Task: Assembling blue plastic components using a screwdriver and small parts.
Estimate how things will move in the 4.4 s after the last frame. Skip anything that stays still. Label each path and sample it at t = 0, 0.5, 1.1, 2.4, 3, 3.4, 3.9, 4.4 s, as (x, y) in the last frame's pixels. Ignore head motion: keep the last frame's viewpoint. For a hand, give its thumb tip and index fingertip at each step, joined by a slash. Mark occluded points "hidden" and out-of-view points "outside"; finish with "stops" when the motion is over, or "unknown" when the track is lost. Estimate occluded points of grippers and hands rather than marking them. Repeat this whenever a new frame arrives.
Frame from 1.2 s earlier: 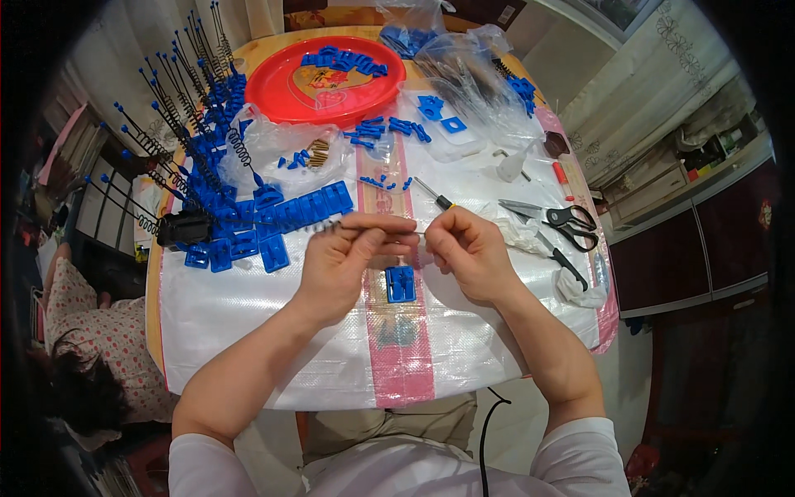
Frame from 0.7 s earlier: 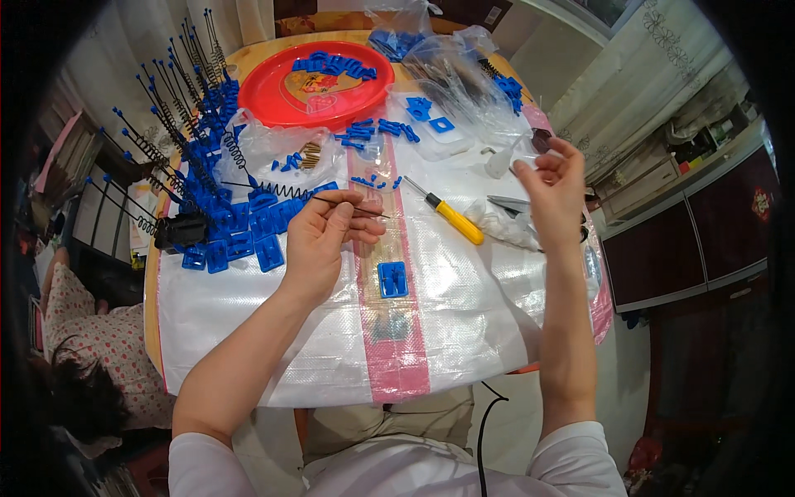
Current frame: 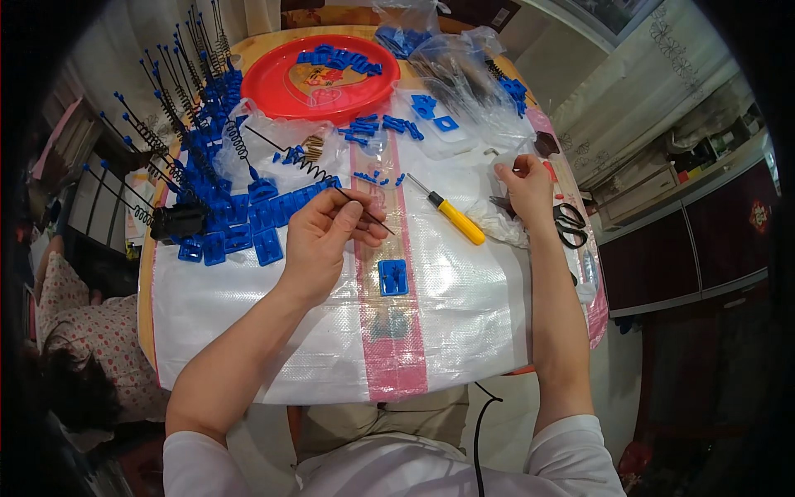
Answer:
black coiled wire antenna: (325, 178) (313, 174) (317, 177) (324, 173) (301, 183) stops
small white glue bottle: (504, 165) (502, 165) (495, 186) (518, 169) (518, 190) (515, 195) stops
left hand: (356, 200)/(366, 199) (345, 190)/(352, 185) (348, 195)/(354, 190) (355, 200)/(362, 196) (341, 191)/(348, 187) stops
right hand: (498, 169)/(515, 165) (495, 172)/(504, 162) (488, 199)/(489, 179) (517, 182)/(518, 162) (514, 198)/(514, 185) (511, 205)/(512, 193) stops

